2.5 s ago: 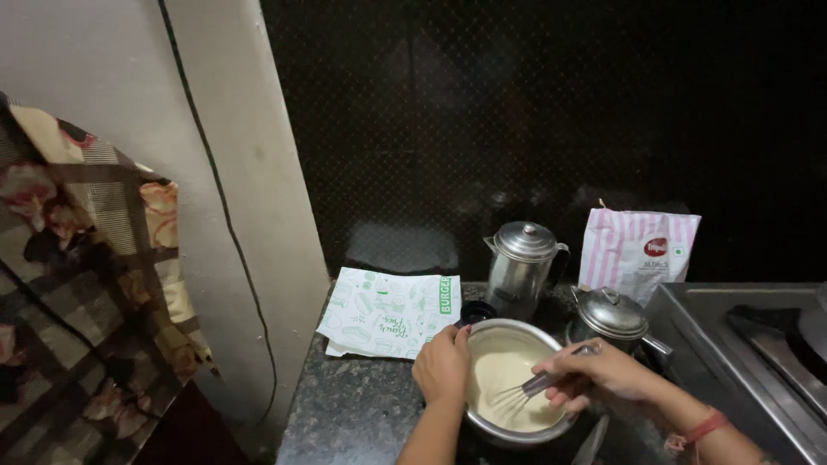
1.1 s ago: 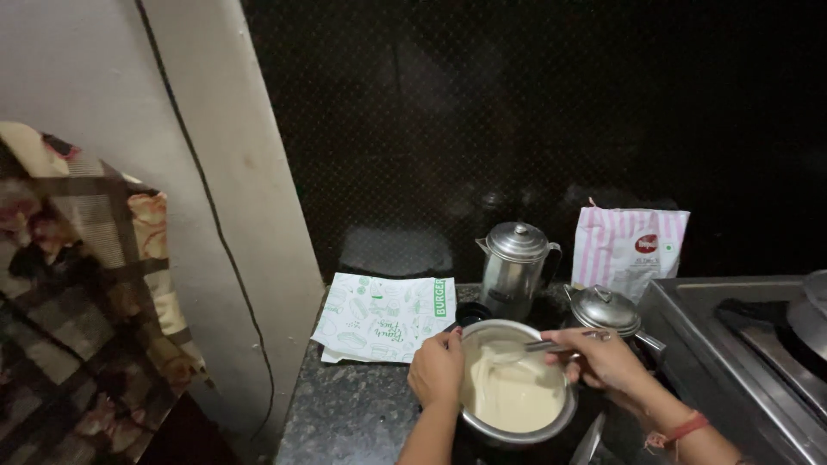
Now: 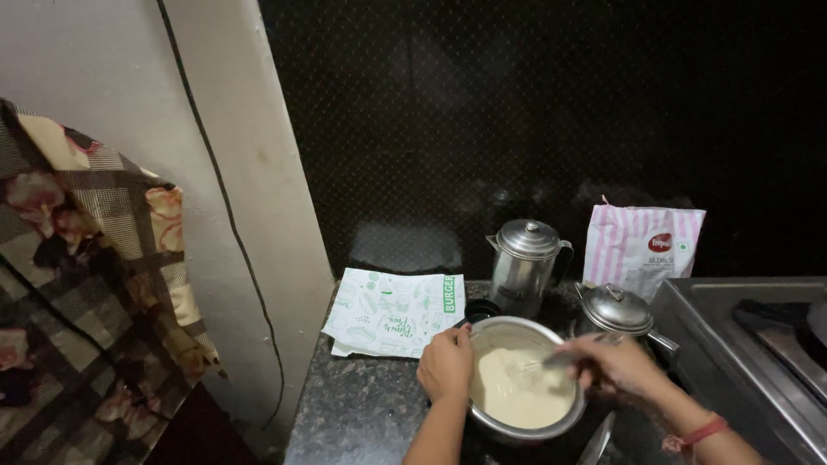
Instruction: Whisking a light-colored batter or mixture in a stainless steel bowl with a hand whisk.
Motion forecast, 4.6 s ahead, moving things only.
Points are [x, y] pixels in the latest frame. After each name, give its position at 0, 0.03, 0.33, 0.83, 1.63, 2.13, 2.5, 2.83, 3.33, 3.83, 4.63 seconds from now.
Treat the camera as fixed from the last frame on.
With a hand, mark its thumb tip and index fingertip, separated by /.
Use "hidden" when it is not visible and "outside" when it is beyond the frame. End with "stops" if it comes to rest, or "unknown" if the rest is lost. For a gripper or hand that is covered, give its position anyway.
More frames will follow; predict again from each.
stainless steel bowl of batter: [522, 380] [523, 379] [522, 380] [521, 380] [523, 381] [521, 377] [514, 379] [503, 371] [504, 373] [496, 375] [497, 374]
metal hand whisk: [558, 360] [556, 370] [560, 383] [568, 383] [532, 340] [526, 353] [551, 336] [563, 371] [528, 356] [576, 307] [548, 404]
left hand: [465, 325]/[462, 337] [465, 325]/[462, 337] [465, 327]/[463, 337] [464, 327]/[461, 340] [466, 328]/[464, 339] [466, 326]/[463, 336] [472, 314]/[465, 326] [476, 302]/[468, 312] [469, 298]/[465, 313] [442, 293]/[449, 323] [447, 294]/[450, 320]
right hand: [575, 343]/[559, 353] [576, 344]/[560, 353] [575, 360]/[558, 373] [582, 360]/[569, 377] [528, 340]/[529, 342] [524, 352]/[522, 354] [561, 337]/[549, 337] [578, 359]/[562, 358] [564, 345]/[540, 354] [613, 288]/[581, 293] [564, 394]/[550, 391]

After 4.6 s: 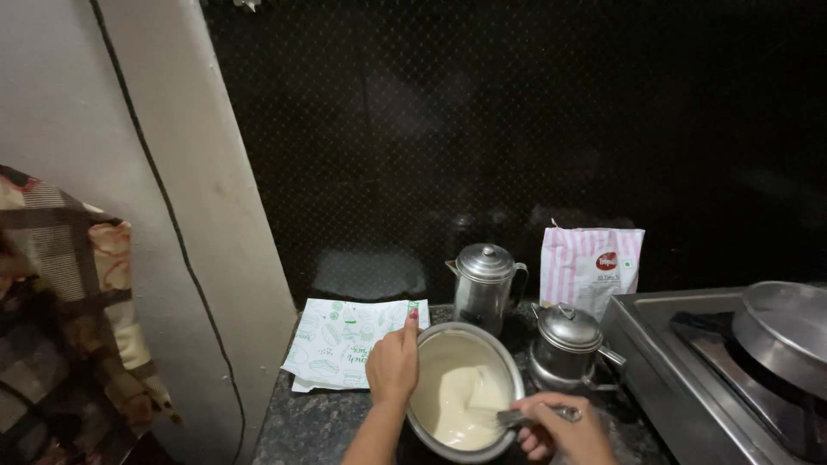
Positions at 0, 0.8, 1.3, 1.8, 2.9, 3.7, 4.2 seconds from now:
stainless steel bowl of batter: [463, 391] [461, 392] [475, 398] [481, 398] stops
metal hand whisk: [514, 417] [519, 334] [518, 372] [520, 364] [499, 401] [506, 387] [516, 368]
left hand: [411, 314]/[417, 340] [401, 316]/[415, 348] [423, 339]/[421, 353] [429, 348]/[426, 360] stops
right hand: [528, 407]/[515, 405] [551, 317]/[523, 321] [516, 362]/[514, 368] [503, 366]/[508, 370] [514, 371]/[499, 380] [516, 368]/[500, 378] [529, 367]/[514, 376]

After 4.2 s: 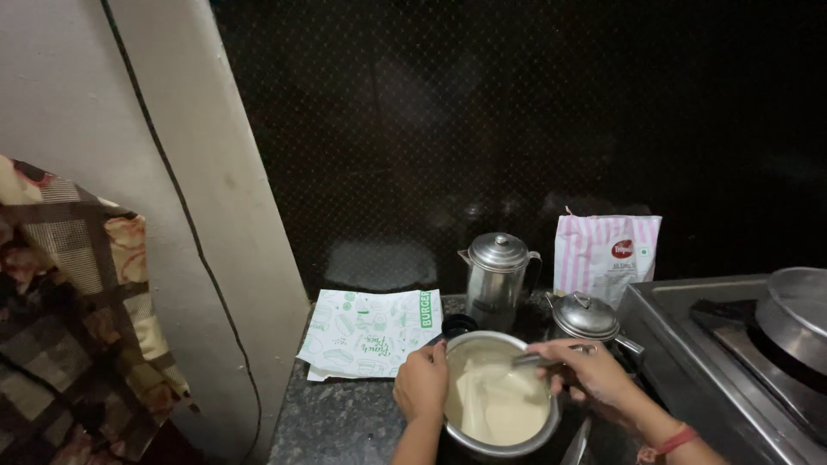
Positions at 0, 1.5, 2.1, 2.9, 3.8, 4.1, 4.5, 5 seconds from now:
metal hand whisk: [531, 360] [532, 386] [494, 355] [491, 375] stops
left hand: [441, 342]/[439, 355] [440, 343]/[440, 355] [438, 341]/[438, 354] [441, 347]/[427, 336] [456, 328]/[433, 310] [459, 324]/[436, 306] [459, 322]/[443, 312] [459, 322]/[443, 299]
right hand: [545, 359]/[529, 368] [515, 368]/[525, 373] [494, 350]/[494, 352] [492, 356]/[503, 334] [494, 362]/[506, 332] stops

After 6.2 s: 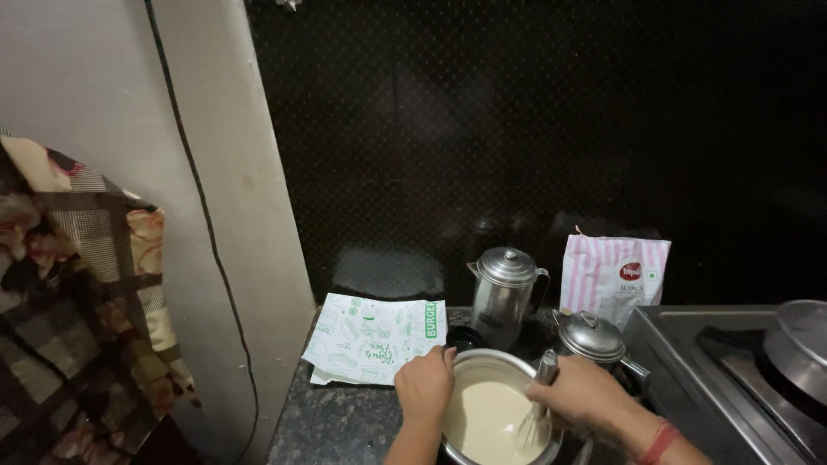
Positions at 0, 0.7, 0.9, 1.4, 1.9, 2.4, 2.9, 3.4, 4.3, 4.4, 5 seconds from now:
metal hand whisk: [540, 400] [501, 410] [508, 399] [520, 402] [534, 413] [537, 410] [526, 389] [489, 392] [482, 396] [489, 413] [531, 403]
right hand: [531, 389]/[545, 397] [499, 383]/[490, 400] [506, 378]/[495, 392] [516, 377]/[507, 394] [526, 388]/[521, 406] [529, 389]/[529, 406] [505, 388]/[521, 387] [478, 391]/[488, 396] [473, 391]/[473, 401] [479, 412]/[480, 423] [519, 401]/[520, 410]

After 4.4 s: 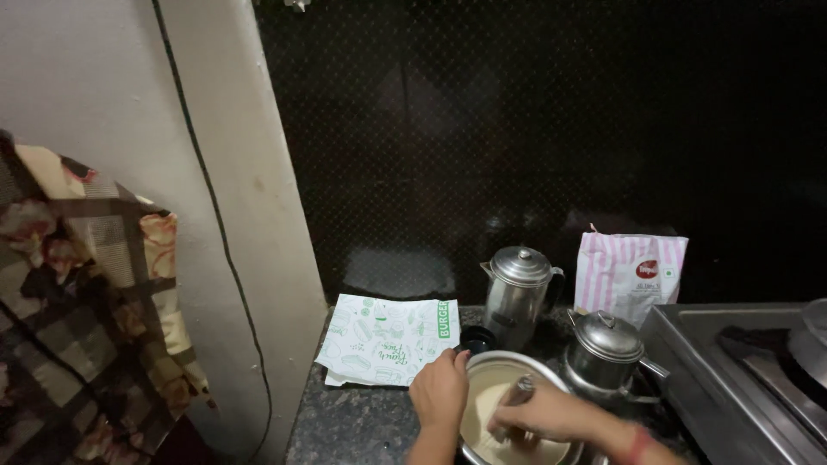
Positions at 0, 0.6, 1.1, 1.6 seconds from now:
metal hand whisk: [508, 413] [550, 402] [556, 393] [554, 386]
right hand: [498, 412]/[498, 423] [537, 401]/[539, 409] [549, 386]/[557, 385] [545, 379]/[552, 382]

